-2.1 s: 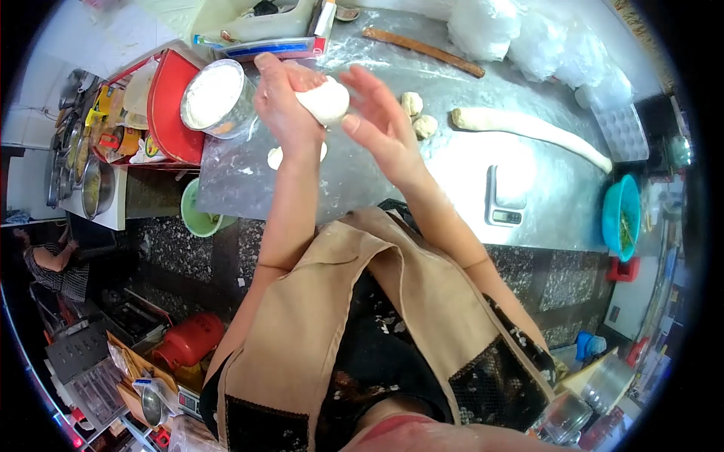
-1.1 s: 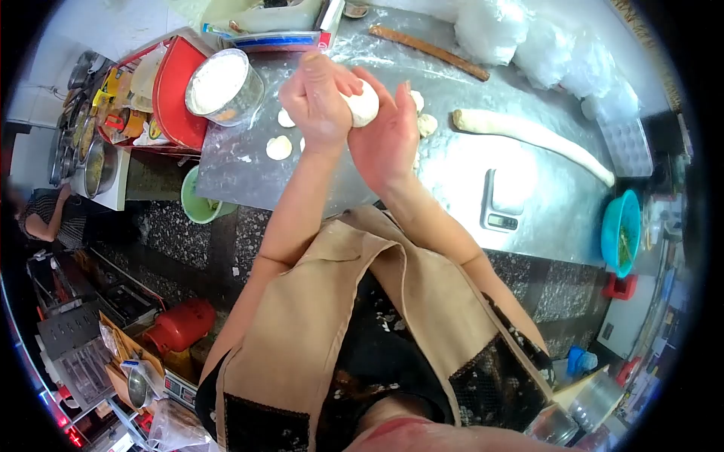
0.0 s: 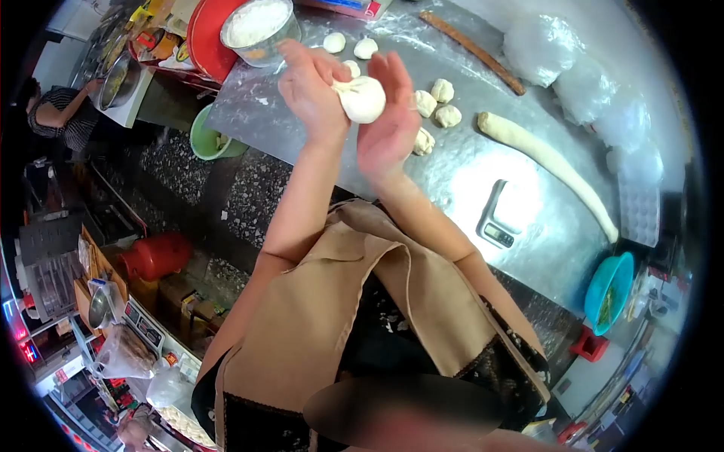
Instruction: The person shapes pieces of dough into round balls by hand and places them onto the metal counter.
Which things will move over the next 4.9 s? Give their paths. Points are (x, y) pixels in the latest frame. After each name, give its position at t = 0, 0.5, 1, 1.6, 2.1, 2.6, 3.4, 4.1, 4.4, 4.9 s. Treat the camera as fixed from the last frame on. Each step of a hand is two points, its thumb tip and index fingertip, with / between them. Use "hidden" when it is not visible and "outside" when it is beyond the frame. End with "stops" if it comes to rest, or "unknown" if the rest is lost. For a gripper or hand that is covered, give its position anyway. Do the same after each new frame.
white dough ball: (362, 99) (311, 102) (297, 116) (287, 128) stops
white dough piece: (423, 141) (423, 141) (423, 141) (419, 139) (406, 96) (408, 86) (446, 52) (439, 55) (439, 58) (448, 58)
left hand: (288, 46)/(333, 77) (286, 81)/(309, 79) (229, 156)/(246, 155) (336, 134)/(338, 132) (395, 72)/(397, 76) (388, 41)/(398, 58) (418, 33)/(431, 37) (456, 61)/(452, 16) (478, 71)/(472, 31) (427, 7)/(450, 39)
right hand: (410, 96)/(397, 54) (297, 92)/(299, 79) (275, 127)/(277, 115) (418, 149)/(435, 134) (422, 86)/(418, 93) (453, 48)/(427, 72) (478, 44)/(458, 30) (459, 57)/(448, 27) (534, 74)/(468, 24) (457, 81)/(477, 47)

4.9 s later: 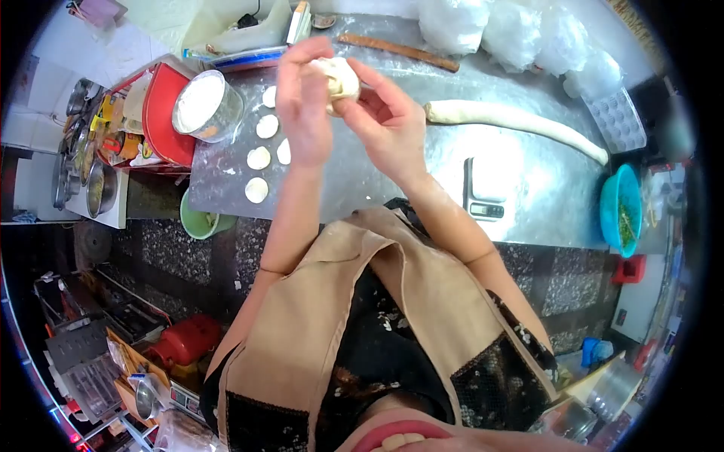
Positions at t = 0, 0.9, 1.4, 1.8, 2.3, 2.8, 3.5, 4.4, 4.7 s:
white dough piece: (337, 84) (352, 94) (354, 106) (367, 129) (307, 164) (278, 183) stops
white dough ball: (284, 151) (284, 151) (284, 151) (284, 151) (284, 151) (284, 151) (346, 136) (287, 147) (287, 147)
white dough piece: (367, 120) (367, 120) (367, 120) (367, 120) (367, 120) (367, 120) (373, 126) (342, 100) (358, 89)
left hand: (283, 60)/(320, 72) (310, 67)/(336, 77) (304, 79)/(322, 55) (317, 91)/(332, 79) (243, 203)/(244, 196) (247, 219)/(249, 215) (353, 145)/(340, 123) (301, 90)/(332, 86) (313, 71)/(350, 87)
right hand: (343, 104)/(353, 62) (350, 123)/(358, 74) (344, 138)/(357, 76) (372, 100)/(343, 87) (259, 170)/(257, 164) (282, 177)/(277, 155) (376, 130)/(373, 121) (346, 121)/(350, 82) (354, 112)/(366, 76)

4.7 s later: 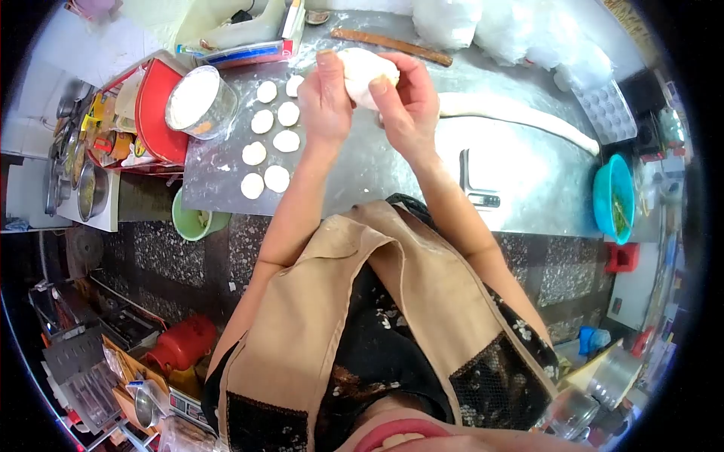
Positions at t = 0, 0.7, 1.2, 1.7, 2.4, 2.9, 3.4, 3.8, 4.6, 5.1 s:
white dough piece: (366, 76) (377, 82) (372, 98) (370, 76) (355, 74) (372, 69) (346, 58) (360, 78) (361, 88) (390, 74)
left hand: (324, 55)/(357, 74) (346, 54)/(369, 64) (340, 56)/(363, 70) (337, 69)/(352, 63) (345, 78)/(335, 45) (383, 73)/(367, 29) (307, 42)/(318, 38) (393, 90)/(372, 62) (391, 92)/(381, 65) (413, 69)/(407, 52)
right hand: (365, 96)/(376, 62) (405, 58)/(393, 65) (409, 45)/(378, 79) (390, 56)/(373, 47) (355, 79)/(351, 55) (398, 35)/(363, 38) (356, 92)/(371, 45) (385, 84)/(388, 71) (461, 34)/(437, 15) (406, 83)/(399, 52)

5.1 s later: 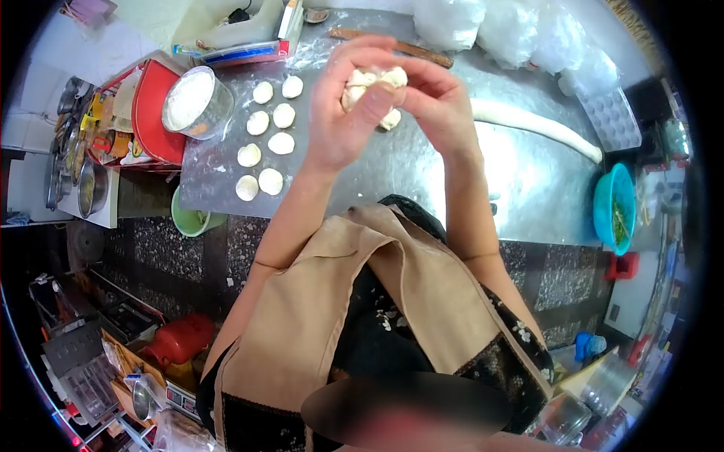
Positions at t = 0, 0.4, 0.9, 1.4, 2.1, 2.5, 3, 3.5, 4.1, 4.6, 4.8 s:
white dough piece: (371, 89) (399, 109) (399, 91) (384, 99) (329, 111) (323, 96) (318, 82) stops
white dough piece: (373, 98) (373, 98) (373, 98) (373, 98) (373, 98) (373, 98) (372, 99) (326, 83) (351, 112) (339, 99) (387, 82)
left hand: (392, 86)/(391, 64) (401, 62)/(398, 81) (397, 70)/(403, 30) (356, 76)/(353, 15) (314, 97)/(307, 92) (261, 132)/(263, 131) (294, 104)/(299, 101) (316, 79)/(318, 70) (318, 79)/(334, 101) (293, 75)/(329, 83) (301, 104)/(301, 68)
right hand: (391, 96)/(387, 61) (422, 71)/(370, 64) (422, 62)/(365, 53) (408, 74)/(368, 48) (324, 89)/(319, 89) (309, 79)/(312, 69) (366, 97)/(380, 92) (347, 85)/(342, 54) (384, 65)/(366, 93) (372, 86)/(356, 79) (400, 69)/(381, 57)

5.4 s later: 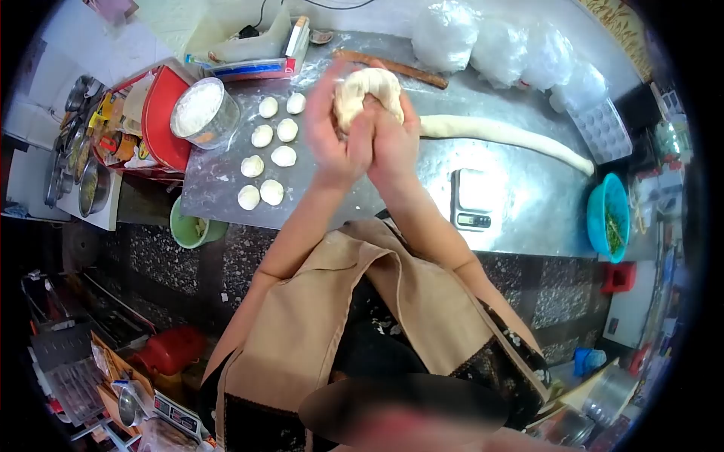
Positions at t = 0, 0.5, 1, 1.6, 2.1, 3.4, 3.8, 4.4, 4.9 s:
white dough piece: (368, 95) (363, 87) (354, 84) (343, 81) (363, 87) (350, 106) (378, 112) (381, 119) (376, 121)
left hand: (364, 104)/(343, 72) (355, 91)/(348, 67) (337, 68)/(330, 52) (335, 68)/(325, 42) (368, 97)/(355, 44) (367, 87)/(369, 89) (390, 105)/(366, 73) (388, 109)/(381, 96) (381, 116)/(367, 73)
right hand: (373, 97)/(379, 67) (365, 88)/(365, 62) (364, 81)/(365, 49) (371, 70)/(363, 55) (380, 69)/(372, 59) (407, 91)/(364, 90) (415, 86)/(373, 79) (407, 92)/(371, 86) (390, 99)/(367, 87)

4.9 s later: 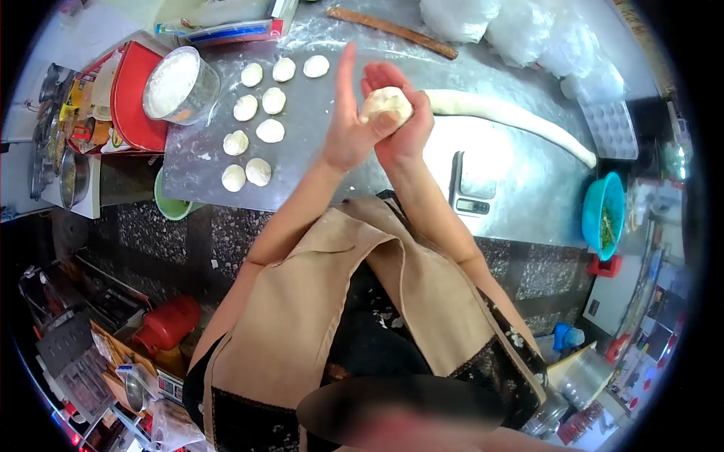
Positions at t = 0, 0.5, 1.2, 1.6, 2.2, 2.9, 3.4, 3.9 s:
white dough piece: (386, 108) (345, 99) (310, 92) (310, 92) hidden hidden hidden hidden
white dough piece: (386, 109) (386, 109) (365, 108) (350, 108) (351, 114) (330, 99) (352, 92) (361, 88)
left hand: (398, 113)/(383, 55) (322, 88)/(324, 71) (270, 114)/(272, 106) (316, 119)/(318, 117) (349, 119)/(338, 94) (296, 68)/(325, 78) (354, 86)/(349, 55) (347, 63)/(344, 42)
right hand: (408, 88)/(378, 68) (330, 82)/(326, 77) (349, 88)/(360, 67) (350, 114)/(360, 103) (364, 93)/(364, 88) (394, 72)/(373, 67) (362, 85)/(348, 74) (361, 79)/(361, 45)

